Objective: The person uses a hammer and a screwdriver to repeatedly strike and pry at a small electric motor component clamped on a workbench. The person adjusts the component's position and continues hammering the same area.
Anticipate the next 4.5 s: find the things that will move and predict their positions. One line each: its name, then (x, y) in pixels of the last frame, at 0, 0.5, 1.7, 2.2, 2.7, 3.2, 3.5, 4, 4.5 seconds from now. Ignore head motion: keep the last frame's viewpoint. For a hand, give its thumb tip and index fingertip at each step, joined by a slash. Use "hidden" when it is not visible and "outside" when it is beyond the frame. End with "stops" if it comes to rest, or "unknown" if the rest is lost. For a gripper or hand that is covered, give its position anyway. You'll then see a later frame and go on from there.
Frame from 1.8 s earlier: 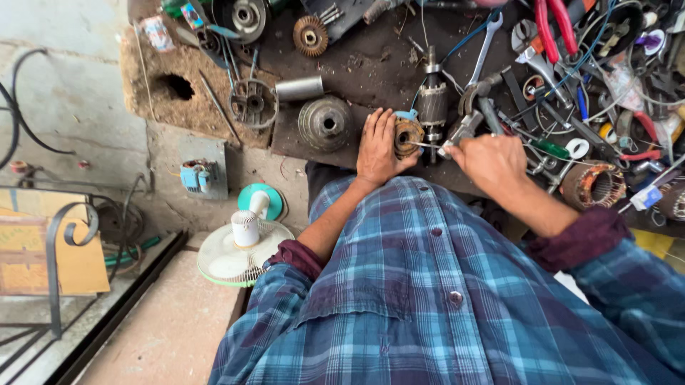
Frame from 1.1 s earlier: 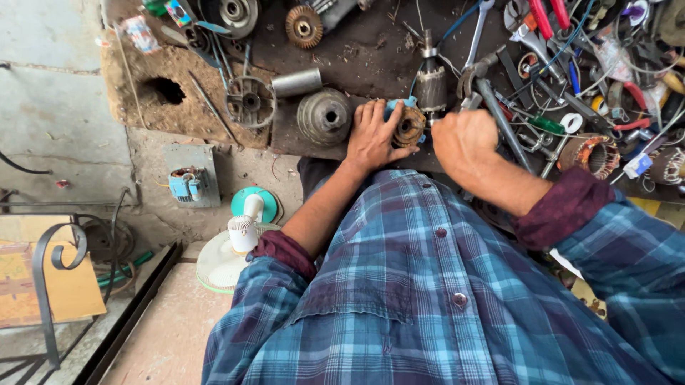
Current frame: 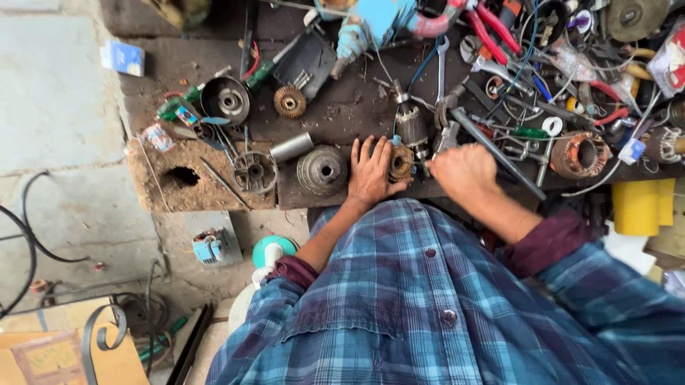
round blue motor housing with rusty centre: (399, 163) (406, 168) (409, 157) (416, 163) (405, 163) stops
thin dark-handled screwdriver: (422, 163) (445, 176) hidden (486, 175) (438, 199) (442, 200) (441, 196) (433, 165) (424, 182)
left hand: (412, 184)/(389, 141) (417, 187)/(392, 142) (424, 167)/(389, 152) (417, 184)/(395, 144) (398, 184)/(391, 141) (401, 189)/(396, 147) (406, 187)/(391, 141) (415, 193)/(386, 144) (410, 192)/(385, 149)
right hand: (429, 170)/(450, 173) (454, 181)/(465, 195) (544, 185)/(552, 188) (484, 182)/(476, 161) (444, 217)/(443, 186) (451, 215)/(451, 199) (451, 210)/(448, 198) (447, 170)/(437, 163) (437, 200)/(428, 185)

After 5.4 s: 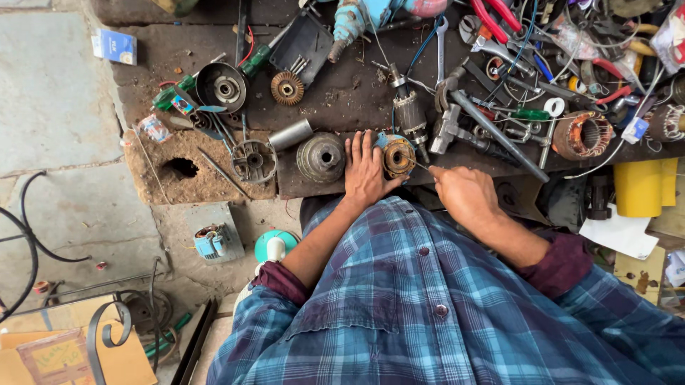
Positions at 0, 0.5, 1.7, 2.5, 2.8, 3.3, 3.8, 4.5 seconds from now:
round blue motor housing with rusty centre: (397, 156) (396, 155) (354, 161) stops
thin dark-handled screwdriver: (426, 168) (425, 145) (454, 163) (473, 186) (465, 185) (417, 193) (411, 186) (418, 155)
claw hammer with grey metal handle: (492, 130) (492, 130) (493, 92) (500, 140) (489, 148) (449, 153) (495, 203) (463, 218)
left hand: (407, 179)/(376, 149) (404, 178)/(378, 143) (472, 152)/(456, 155) (506, 169)/(491, 184) (499, 167)/(485, 180) (437, 184)/(422, 189) (424, 193)/(416, 184) (430, 165)/(427, 158)
right hand: (438, 183)/(432, 169) (439, 146)/(433, 142) (485, 88)/(470, 98) (476, 112)/(484, 97) (465, 133)/(475, 133) (451, 150)/(459, 142) (502, 219)/(501, 225) (459, 237)/(469, 243)

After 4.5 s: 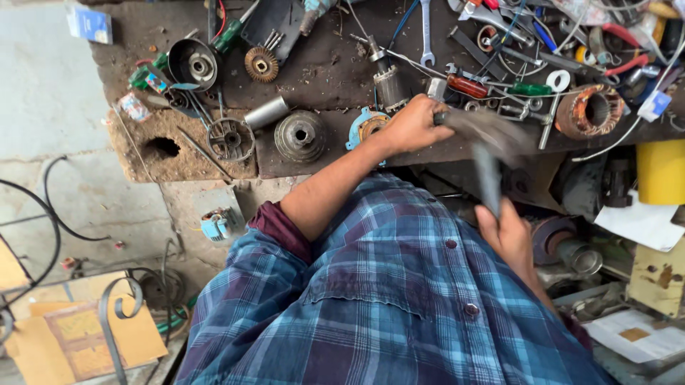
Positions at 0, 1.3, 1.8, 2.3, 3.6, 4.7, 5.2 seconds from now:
thin dark-handled screwdriver: (435, 118) hidden (429, 114) (427, 113) (451, 131) (428, 147) (353, 63)
claw hammer with grey metal handle: (488, 176) (486, 160) (586, 161) (488, 134) (497, 160) (531, 114) (505, 117)
left hand: (449, 127)/(444, 121) (447, 124)/(454, 115) (448, 123)/(444, 114) (445, 124)/(443, 118) (450, 136)/(444, 129) (444, 159)/(439, 147) (373, 102)/(357, 66)
right hand: (481, 206)/(492, 213) (480, 196)/(500, 206) (536, 192)/(528, 205) (499, 177)/(507, 193) (515, 203)/(511, 218) (526, 148)/(519, 173) (486, 118)/(504, 110)

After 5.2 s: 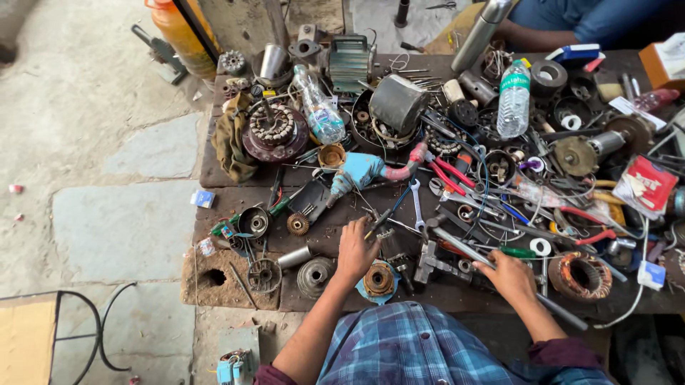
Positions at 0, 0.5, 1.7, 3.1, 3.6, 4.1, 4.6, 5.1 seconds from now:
thin dark-handled screwdriver: (376, 226) (396, 233) stops
claw hammer with grey metal handle: (495, 267) (484, 261) (485, 253) stops
large green-handled screwdriver: (512, 252) (512, 252) (512, 252) (512, 252) (512, 252) (525, 257) (436, 277) (407, 283)
slim green-handled screwdriver: (226, 225) (226, 225) (232, 229) (358, 251) (393, 249) (387, 211) (361, 222) (361, 222)
left hand: (378, 242)/(367, 220) (327, 259)/(319, 247) (226, 235)/(227, 224) (394, 240)/(385, 242) (425, 244)/(418, 235) (404, 220)/(410, 200) (429, 315)/(422, 310) (350, 294)/(337, 280)
right hand: (476, 266)/(493, 263) (485, 266)/(494, 258) (510, 373)/(522, 376) (513, 344)/(519, 344) (530, 267)/(536, 263) (537, 262)/(540, 249) (451, 283)/(448, 270) (410, 292)/(415, 275)

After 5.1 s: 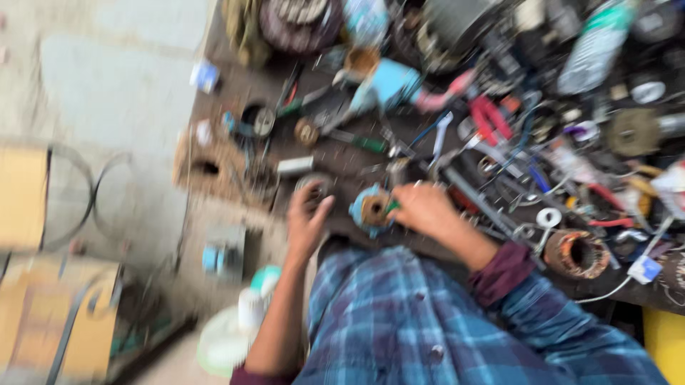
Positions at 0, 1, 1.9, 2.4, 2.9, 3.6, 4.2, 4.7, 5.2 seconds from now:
round blue motor housing with rusty centre: (372, 210) (383, 196) (386, 203) (379, 201) (384, 191) (385, 202) (382, 202) (380, 198) (380, 207)
large green-handled screwdriver: (393, 205) (396, 195) (402, 188) (401, 191) (400, 195) (389, 208) (398, 204) (394, 203) (390, 201)
left hand: (329, 201)/(318, 184) (366, 218)/(375, 179) (375, 219)/(382, 177) (377, 215)/(379, 175) (381, 209)/(377, 174) (381, 215)/(372, 181) (381, 217)/(372, 184) (385, 214)/(371, 185) (369, 225)/(381, 184)
right hand: (392, 215)/(403, 200) (388, 202)/(401, 197) (397, 194)/(407, 180) (383, 198)/(384, 200) (400, 201)/(417, 200) (387, 212)/(401, 211) (398, 206)/(416, 206) (384, 207)/(400, 204) (390, 204)/(406, 195)

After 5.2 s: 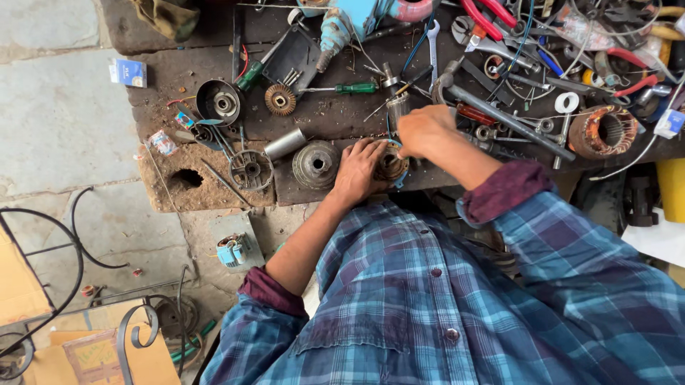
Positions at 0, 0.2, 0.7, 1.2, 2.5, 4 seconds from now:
round blue motor housing with rusty centre: (390, 161) (384, 159) (383, 156) (375, 155) (381, 156) (381, 156)
claw hammer with grey metal handle: (503, 119) (503, 119) (503, 119) (503, 119) (472, 88) (455, 241)
large green-handled screwdriver: (401, 153) (403, 157) (407, 168) (432, 167) (439, 189) (426, 188)
left hand: (386, 186)/(386, 138) (389, 183)/(384, 138) (392, 178)/(371, 143) (427, 174)/(419, 154) (456, 208)/(437, 184) (433, 200)/(425, 190)
right hand: (404, 158)/(418, 140) (400, 144)/(402, 148) (405, 174)/(424, 173) (438, 176)/(436, 156) (486, 115)/(493, 114) (436, 252)/(437, 268)

